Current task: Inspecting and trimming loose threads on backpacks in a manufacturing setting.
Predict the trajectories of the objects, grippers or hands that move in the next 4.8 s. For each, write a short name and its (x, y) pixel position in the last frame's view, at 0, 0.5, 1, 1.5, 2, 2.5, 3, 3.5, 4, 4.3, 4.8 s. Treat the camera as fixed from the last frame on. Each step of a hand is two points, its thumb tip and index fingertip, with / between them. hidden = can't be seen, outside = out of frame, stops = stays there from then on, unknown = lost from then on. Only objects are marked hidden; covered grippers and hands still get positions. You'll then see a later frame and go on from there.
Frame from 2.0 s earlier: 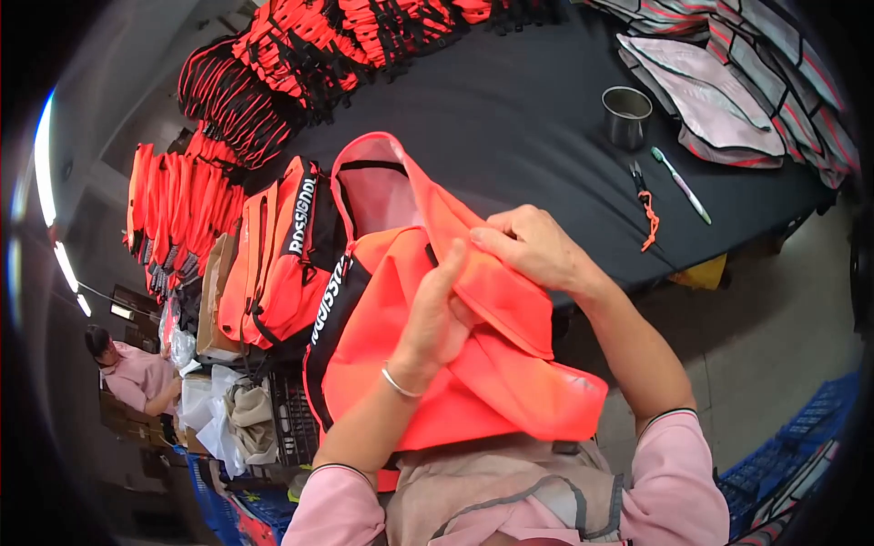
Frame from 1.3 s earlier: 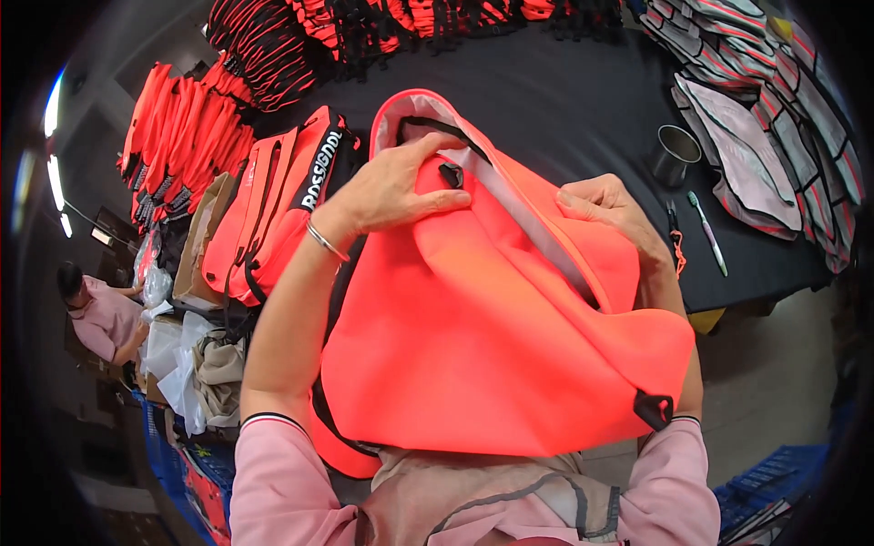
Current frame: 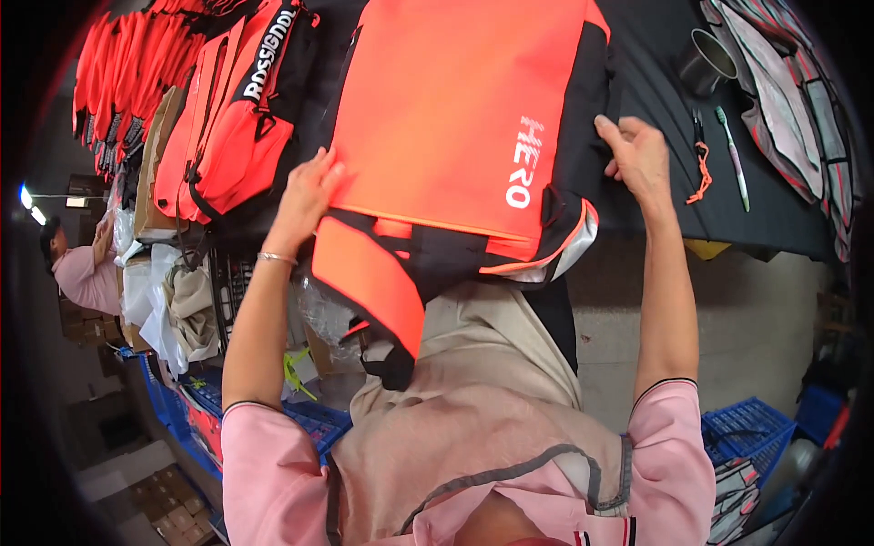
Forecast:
neon orange and black HERO backpack: (457, 136) (443, 136) (435, 113) (460, 88) (456, 79) (455, 92) (463, 101) (422, 63) (259, 22) (302, 10) (370, 42)
left hand: (339, 172)/(330, 152) (345, 244)/(348, 224) (313, 283)/(334, 177) (344, 65)/(353, 85) (370, 102)/(371, 114) (352, 101)/(338, 98) (495, 268)/(496, 233) (388, 173)/(394, 141) (228, 16)/(199, 57) (248, 57)/(232, 93) (273, 82)/(262, 91)
right hand: (601, 117)/(613, 129) (493, 277)/(481, 245) (428, 246)/(388, 214) (459, 105)/(458, 114) (406, 177)/(406, 154) (485, 87)/(516, 108) (523, 261)/(529, 240) (476, 206)/(507, 157) outside outside (509, 6)/(506, 27)

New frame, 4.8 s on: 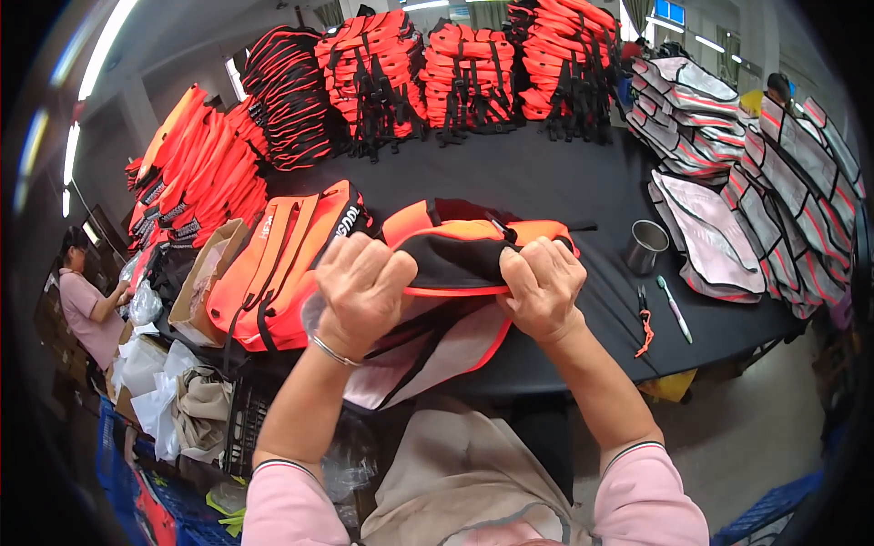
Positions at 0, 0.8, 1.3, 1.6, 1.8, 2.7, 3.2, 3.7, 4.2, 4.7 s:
neon orange and black HERO backpack: (457, 273) (473, 321) (499, 309) (496, 320) (470, 312) (483, 256) (469, 256) (483, 256) (466, 280) (473, 283)
left hand: (403, 278)/(402, 282) (379, 410)/(383, 408) (427, 396)/(429, 386) (448, 429)/(452, 410) (464, 429)/(473, 393) (438, 259)/(457, 260) (434, 263)/(431, 270) (456, 297)/(441, 307) (421, 321)/(459, 320) (373, 327)/(399, 310)
right hand: (516, 259)/(515, 271) (588, 351)/(602, 346) (451, 416)/(448, 394) (473, 432)/(472, 407) (491, 419)/(485, 389) (521, 271)/(518, 259) (534, 254)/(537, 274) (553, 235)/(551, 236) (537, 306)/(531, 317) (563, 303)/(557, 303)

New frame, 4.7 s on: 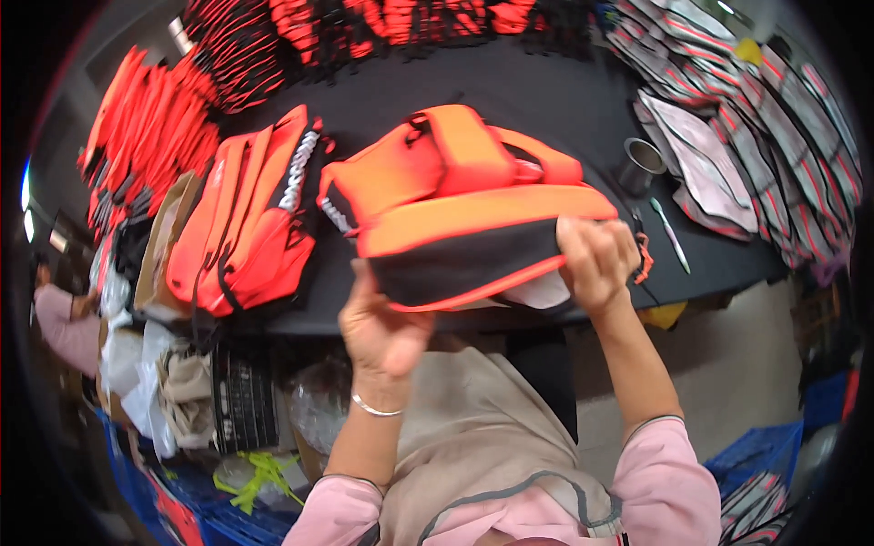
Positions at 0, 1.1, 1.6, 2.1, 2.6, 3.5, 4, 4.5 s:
neon orange and black HERO backpack: (464, 205) (459, 243) (489, 236) (477, 242) (395, 113) (382, 144) (420, 250) (452, 225)
left hand: (344, 270)/(374, 245) (519, 318)/(519, 293) (530, 242)/(529, 216) (543, 333)/(529, 275) (315, 194)/(335, 132) (412, 210)/(417, 183) (433, 310)/(449, 258) (510, 315)/(494, 226)
right hand: (570, 228)/(565, 228) (507, 213)/(519, 224) (549, 198)/(541, 213) (530, 271)/(519, 272) (561, 123)/(579, 89) (487, 163)/(462, 126) (496, 298)/(520, 316) (470, 240)/(479, 231)

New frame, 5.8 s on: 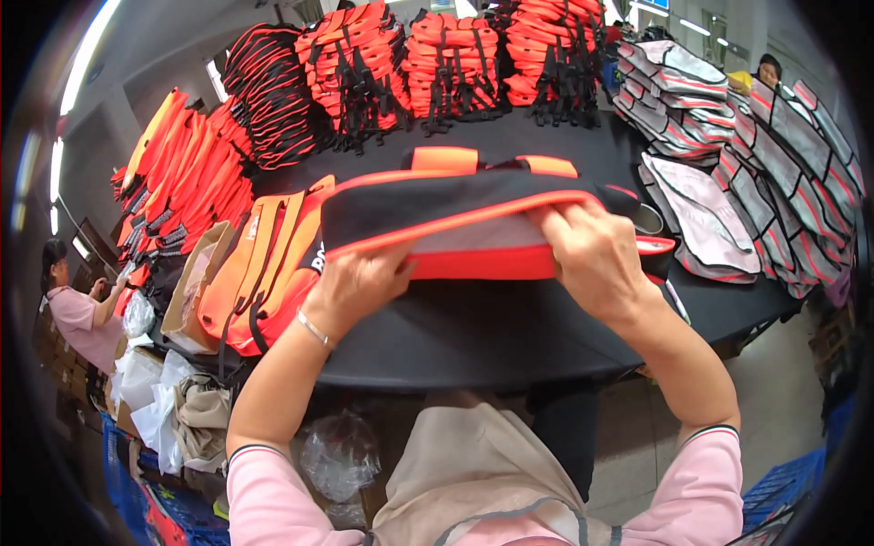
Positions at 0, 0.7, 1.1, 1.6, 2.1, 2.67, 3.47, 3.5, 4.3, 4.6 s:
neon orange and black HERO backpack: (478, 218) (509, 277) (507, 286) (523, 255) (502, 234) (457, 343) (479, 356) (478, 353) (508, 321) (492, 325)
left hand: (413, 253)/(441, 219) (471, 365)/(486, 310) (479, 352)/(487, 320) (443, 303)/(461, 277) (356, 219)/(364, 205) (390, 479)/(397, 462) (321, 433)/(311, 407) (306, 423)/(296, 396) (452, 281)/(456, 248) (411, 366)/(372, 337)
right hand: (546, 238)/(534, 212) (531, 362)/(505, 332) (511, 349)/(496, 315) (534, 309)/(529, 297) (632, 261)/(646, 276) (577, 340)/(574, 335) (566, 308)/(583, 285) (570, 310)/(587, 284) (498, 449)/(484, 444) (592, 309)/(604, 287)

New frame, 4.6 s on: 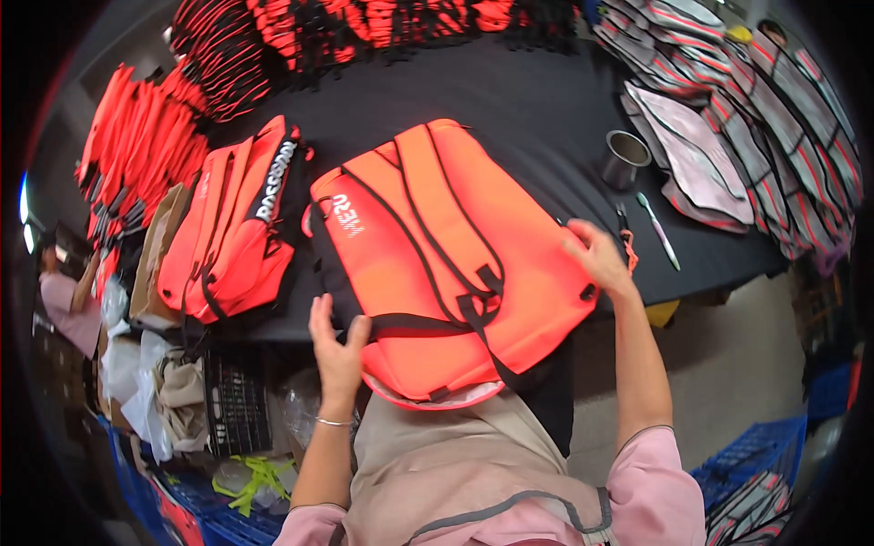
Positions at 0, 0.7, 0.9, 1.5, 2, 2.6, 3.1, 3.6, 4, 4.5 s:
neon orange and black HERO backpack: (451, 266) (442, 307) (444, 299) (449, 308) (462, 301) (454, 332) (446, 329) (449, 330) (447, 326) (447, 321)
thread snips with orange cord: (624, 225) (624, 225) (624, 225) (624, 225) (618, 210) (523, 180) (534, 197) (535, 197) (508, 195) (490, 222)
left hand: (366, 318)/(324, 291) (356, 300)/(351, 296) (397, 268)/(404, 254) (415, 177)/(410, 156) (467, 186)/(458, 152) (517, 274)/(504, 234) (488, 246)/(485, 231) (497, 240)/(491, 240) (480, 237)/(476, 240) (482, 235)/(479, 238)
right hand: (562, 245)/(576, 221) (554, 351)/(563, 338) (497, 302)/(490, 288) (447, 165)/(442, 163) (610, 223)/(619, 221) (518, 194)/(531, 179) (516, 227)/(532, 196) (515, 227)/(531, 195) (516, 212)/(519, 188) (505, 230)/(509, 219)

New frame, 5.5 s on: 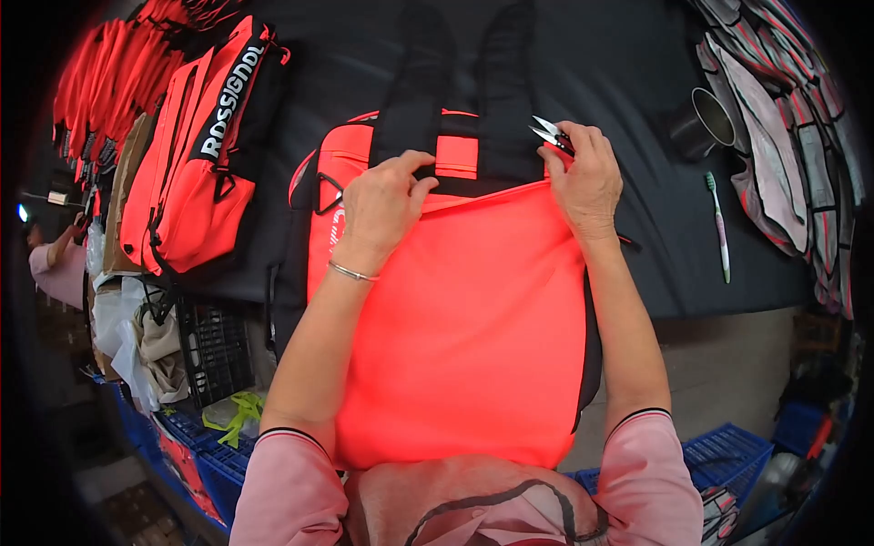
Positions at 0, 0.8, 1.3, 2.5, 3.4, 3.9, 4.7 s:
thread snips with orange cord: (556, 136) (527, 122) (456, 171) (472, 203) (473, 199) (460, 176) (401, 173)
left hand: (432, 180)/(426, 173) (417, 169)/(413, 170) (424, 170)/(420, 170) (382, 184)/(377, 182) (384, 176)/(378, 173) (370, 175)/(364, 174) (373, 173)/(368, 174)
right hand: (548, 151)/(561, 130) (511, 144)/(528, 117) (453, 177)/(464, 162) (471, 204)/(471, 198) (474, 201)/(468, 194) (445, 182)/(452, 163) (396, 179)/(409, 162)

